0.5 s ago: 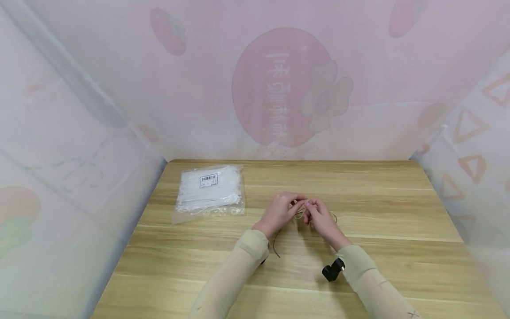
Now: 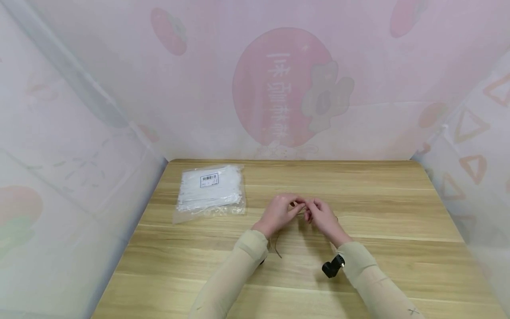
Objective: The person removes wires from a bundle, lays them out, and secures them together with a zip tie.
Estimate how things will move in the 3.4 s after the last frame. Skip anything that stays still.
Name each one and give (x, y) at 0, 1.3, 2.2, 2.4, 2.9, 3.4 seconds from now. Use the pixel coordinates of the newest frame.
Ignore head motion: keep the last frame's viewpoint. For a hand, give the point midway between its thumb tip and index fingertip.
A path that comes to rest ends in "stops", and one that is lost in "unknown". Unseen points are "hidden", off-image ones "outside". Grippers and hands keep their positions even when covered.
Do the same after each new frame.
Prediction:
bunch of thin wires: (305, 207) (302, 211) (303, 213) (303, 210) (307, 208) (313, 189)
left hand: (298, 203) (294, 211) (293, 216) (288, 217) (289, 215) (285, 201)
right hand: (299, 204) (297, 208) (302, 213) (307, 208) (311, 204) (312, 191)

